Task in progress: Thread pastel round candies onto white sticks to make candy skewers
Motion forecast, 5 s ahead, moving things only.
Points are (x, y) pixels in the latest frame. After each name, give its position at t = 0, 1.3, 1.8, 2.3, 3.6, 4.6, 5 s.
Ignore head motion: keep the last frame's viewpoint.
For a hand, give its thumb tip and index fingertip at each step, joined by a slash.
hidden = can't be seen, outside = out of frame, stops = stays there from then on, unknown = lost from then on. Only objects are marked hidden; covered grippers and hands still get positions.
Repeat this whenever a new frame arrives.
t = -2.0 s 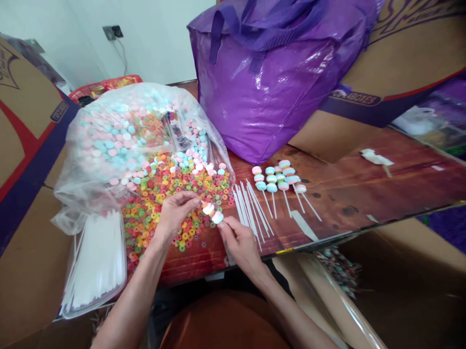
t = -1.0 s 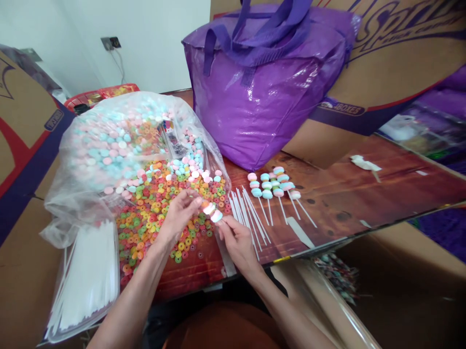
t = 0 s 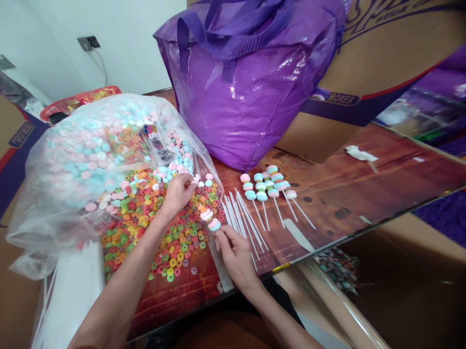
white stick with pastel candies: (211, 221) (195, 233) (195, 232) (196, 231) (196, 233) (276, 191) (270, 190)
pink round candy: (195, 180) (177, 213) (178, 216) (187, 220) (187, 223) hidden hidden
left hand: (194, 184)/(195, 185) (182, 216)/(181, 208) (179, 219)/(180, 208) (185, 219)/(187, 214) (186, 225)/(187, 217) (209, 252)/(216, 250) (232, 260)/(238, 268)
right hand: (218, 232)/(220, 248) (204, 242)/(204, 254) (204, 240)/(205, 254) (206, 243)/(205, 253) (208, 245)/(205, 259) (271, 193)/(269, 195) (241, 227)/(245, 221)

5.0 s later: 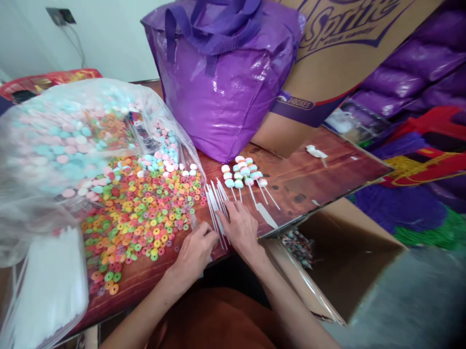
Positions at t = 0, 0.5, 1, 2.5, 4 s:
white stick with pastel candies: hidden hidden (209, 194) (207, 190) (183, 206)
small bunch of white sticks: (218, 204) (206, 213) (206, 203) stops
pale blue round candy: hidden hidden hidden (191, 170) (185, 207)
left hand: (212, 237)/(218, 244) (177, 218)/(184, 218) (190, 171)/(194, 169) (189, 172)/(193, 172) (183, 209)/(187, 200)
right hand: (221, 209)/(224, 205) (214, 214)/(213, 214) (217, 209)/(214, 211) (216, 205)/(212, 204) (189, 212)/(188, 222)

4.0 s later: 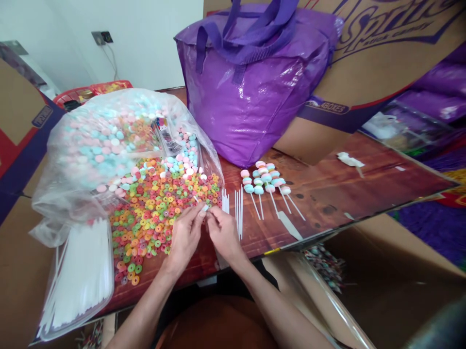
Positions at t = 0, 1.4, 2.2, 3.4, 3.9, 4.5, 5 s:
white stick with pastel candies: (203, 207) (210, 205) (214, 199) (213, 201) (214, 204) (211, 207) (200, 213)
pale blue round candy: (205, 208) (212, 207) (215, 201) (215, 202) (215, 206) (213, 209) (202, 215)
left hand: (203, 210)/(207, 202) (212, 203)/(202, 198) (198, 173)/(205, 171) (197, 196)/(196, 201) (197, 202)/(196, 201) (199, 199)/(191, 194) (185, 194)/(187, 193)
right hand: (209, 213)/(207, 224) (214, 209)/(214, 221) (219, 205)/(219, 218) (218, 207)/(217, 219) (219, 210)/(219, 222) (218, 217)/(212, 219) (208, 222)/(203, 229)

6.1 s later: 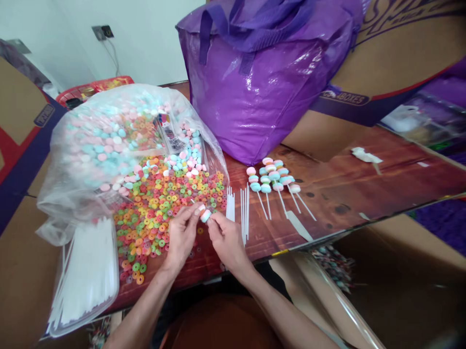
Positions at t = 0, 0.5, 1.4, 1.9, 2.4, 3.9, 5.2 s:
white stick with pastel candies: (205, 214) (231, 202) (230, 205) (210, 211) (208, 214) (220, 202) (218, 204)
pale blue round candy: (206, 216) (232, 205) (232, 208) (212, 214) (210, 216) (222, 203) (220, 206)
pink and white round candy: (201, 208) (226, 195) (225, 198) (204, 204) (201, 207) (216, 195) (213, 197)
left hand: (199, 210)/(203, 204) (212, 185)/(218, 183) (213, 213)/(220, 216) (200, 197)/(194, 191) (196, 200)/(193, 193) (193, 170)/(198, 170) (201, 171)/(201, 165)
right hand: (209, 219)/(210, 232) (234, 209)/(235, 222) (235, 212)/(234, 224) (220, 221)/(214, 223) (216, 222)/(210, 225) (225, 209)/(225, 220) (224, 211)/(223, 222)

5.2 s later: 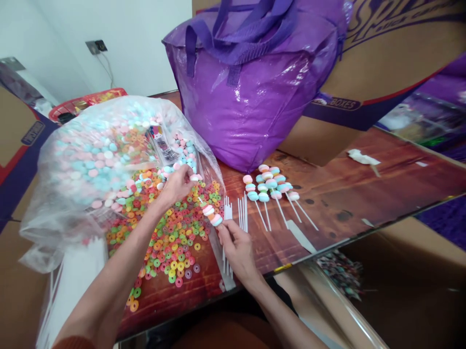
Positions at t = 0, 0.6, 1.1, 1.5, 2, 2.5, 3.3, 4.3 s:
white stick with pastel candies: (214, 217) (202, 229) (200, 230) (200, 229) (197, 223) (210, 224) (265, 189) (265, 189)
small bunch of white sticks: (231, 213) (231, 213) (231, 213) (231, 213) (231, 213) (231, 213) (231, 213) (232, 236)
pale blue round candy: (216, 220) (206, 233) (204, 233) (203, 233) (200, 227) (215, 228) hidden hidden
pink and white round candy: (208, 210) (196, 224) (195, 225) (195, 223) (193, 220) (206, 221) hidden hidden
pale pink round candy: (195, 177) (180, 207) (183, 210) (188, 213) (187, 211) (197, 211) hidden hidden
left hand: (195, 182)/(195, 176) (183, 210)/(182, 200) (181, 211)/(182, 203) (187, 215)/(190, 208) (188, 215)/(188, 203) (197, 214)/(196, 206) (191, 215)/(194, 210) (192, 176)/(194, 176)
right hand: (220, 226)/(220, 238) (210, 239)/(209, 249) (209, 240)/(208, 249) (207, 238)/(207, 249) (205, 232)/(204, 242) (220, 233)/(216, 243) (248, 225)/(251, 223) (237, 230)/(233, 233)

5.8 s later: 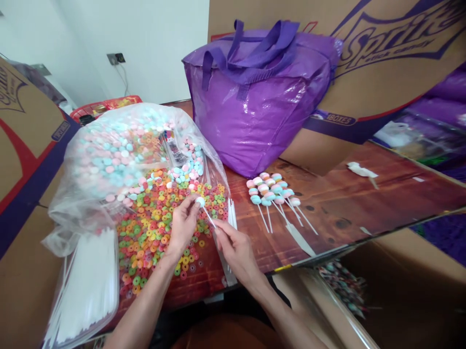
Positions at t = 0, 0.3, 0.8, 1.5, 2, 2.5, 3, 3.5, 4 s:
white stick with one candy: (210, 218) (210, 220) (207, 221) (220, 218) (219, 218) (218, 217) (220, 218) (215, 219) (212, 221)
pale blue round candy: (200, 202) (201, 205) (203, 215) (220, 218) (219, 218) (218, 217) (220, 218) (215, 219) (212, 221)
left hand: (201, 202)/(202, 197) (200, 206)/(202, 199) (202, 219)/(206, 211) (201, 199)/(206, 199) (202, 199)/(205, 199) (203, 197)/(209, 196) (204, 200)/(207, 201) (207, 205)/(204, 203) (204, 211)/(201, 206)
right hand: (218, 230)/(209, 223) (217, 230)/(207, 223) (211, 226)/(202, 230) (224, 225)/(219, 232) (223, 226)/(219, 234) (222, 225)/(218, 235) (224, 225)/(221, 235) (220, 227)/(216, 236) (218, 230)/(212, 237)

